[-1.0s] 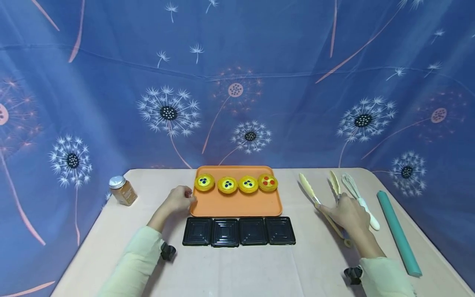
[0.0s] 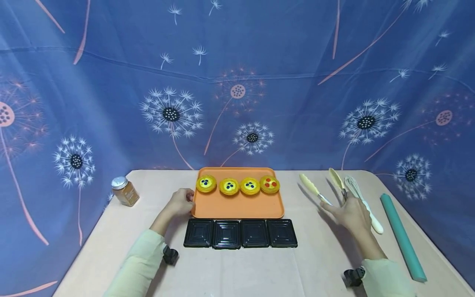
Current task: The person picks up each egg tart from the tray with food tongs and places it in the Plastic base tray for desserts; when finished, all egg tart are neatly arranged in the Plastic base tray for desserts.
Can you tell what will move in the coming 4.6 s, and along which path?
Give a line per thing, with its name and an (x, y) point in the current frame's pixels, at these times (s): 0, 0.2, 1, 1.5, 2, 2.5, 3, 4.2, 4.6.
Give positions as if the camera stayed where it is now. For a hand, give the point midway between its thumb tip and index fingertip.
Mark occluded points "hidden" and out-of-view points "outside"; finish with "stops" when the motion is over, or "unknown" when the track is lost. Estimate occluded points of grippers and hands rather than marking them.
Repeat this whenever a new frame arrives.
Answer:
cream-tipped metal food tongs: (335, 200) (338, 196) (307, 187) (296, 185) (296, 183) (302, 181) (310, 191) (314, 228) (314, 231)
egg tart with red strawberries: (270, 185) (270, 185) (270, 185) (270, 185) (270, 181) (273, 179) (279, 189) (282, 226) (282, 229)
right hand: (339, 206) (340, 202) (314, 190) (302, 187) (303, 185) (308, 183) (319, 194) (324, 232) (323, 234)

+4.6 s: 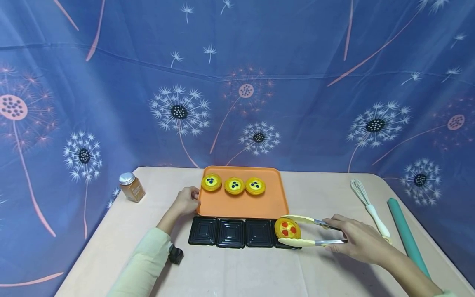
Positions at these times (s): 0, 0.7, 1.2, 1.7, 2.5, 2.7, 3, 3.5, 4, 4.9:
cream-tipped metal food tongs: (321, 233) (320, 222) (301, 195) (285, 188) (281, 188) (282, 186) (282, 185) (285, 185) (291, 197) (293, 222)
egg tart with blueberries: (255, 186) (255, 186) (255, 186) (255, 186) (255, 185) (257, 182) (256, 181) (257, 181) (260, 194) (261, 219)
right hand: (329, 237) (331, 226) (308, 198) (292, 190) (288, 191) (290, 188) (290, 188) (293, 189) (300, 202) (303, 226)

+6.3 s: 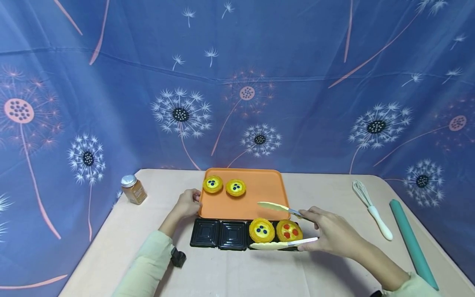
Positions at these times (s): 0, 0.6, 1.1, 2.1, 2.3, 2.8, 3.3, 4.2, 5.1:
cream-tipped metal food tongs: (295, 228) (287, 201) (266, 188) (260, 189) (262, 186) (266, 186) (269, 195) (268, 221) (265, 225)
egg tart with blueberries: (236, 188) (236, 188) (236, 188) (236, 187) (237, 185) (238, 184) (237, 194) (235, 224) (233, 231)
right hand: (304, 233) (296, 203) (275, 190) (269, 192) (270, 190) (274, 189) (279, 199) (277, 223) (271, 228)

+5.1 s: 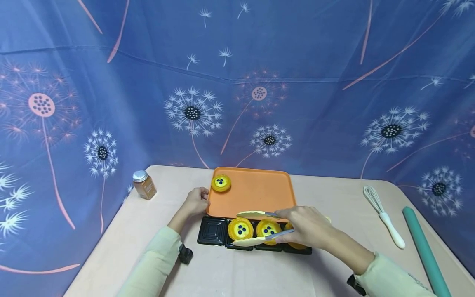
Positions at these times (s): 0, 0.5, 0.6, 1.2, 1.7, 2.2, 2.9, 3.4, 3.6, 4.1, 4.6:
cream-tipped metal food tongs: (273, 226) (273, 216) (273, 209) (257, 188) (245, 186) (243, 181) (245, 183) (248, 200) (247, 207) (242, 220) (240, 223)
egg tart with blueberries: (221, 183) (221, 183) (221, 183) (221, 183) (221, 183) (221, 177) (220, 180) (218, 200) (216, 208) (213, 223) (212, 226)
right hand: (279, 230) (283, 219) (282, 213) (264, 190) (251, 189) (249, 185) (252, 186) (256, 205) (255, 211) (249, 225) (246, 227)

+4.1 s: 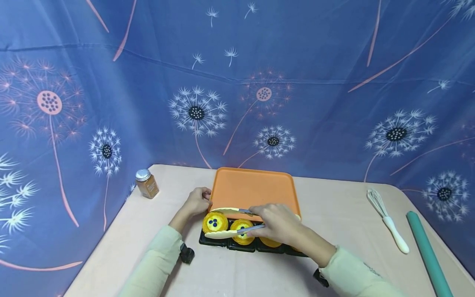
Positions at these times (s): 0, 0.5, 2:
cream-tipped metal food tongs: (245, 221) (243, 224) (332, 207)
right hand: (252, 226) (249, 228) (339, 211)

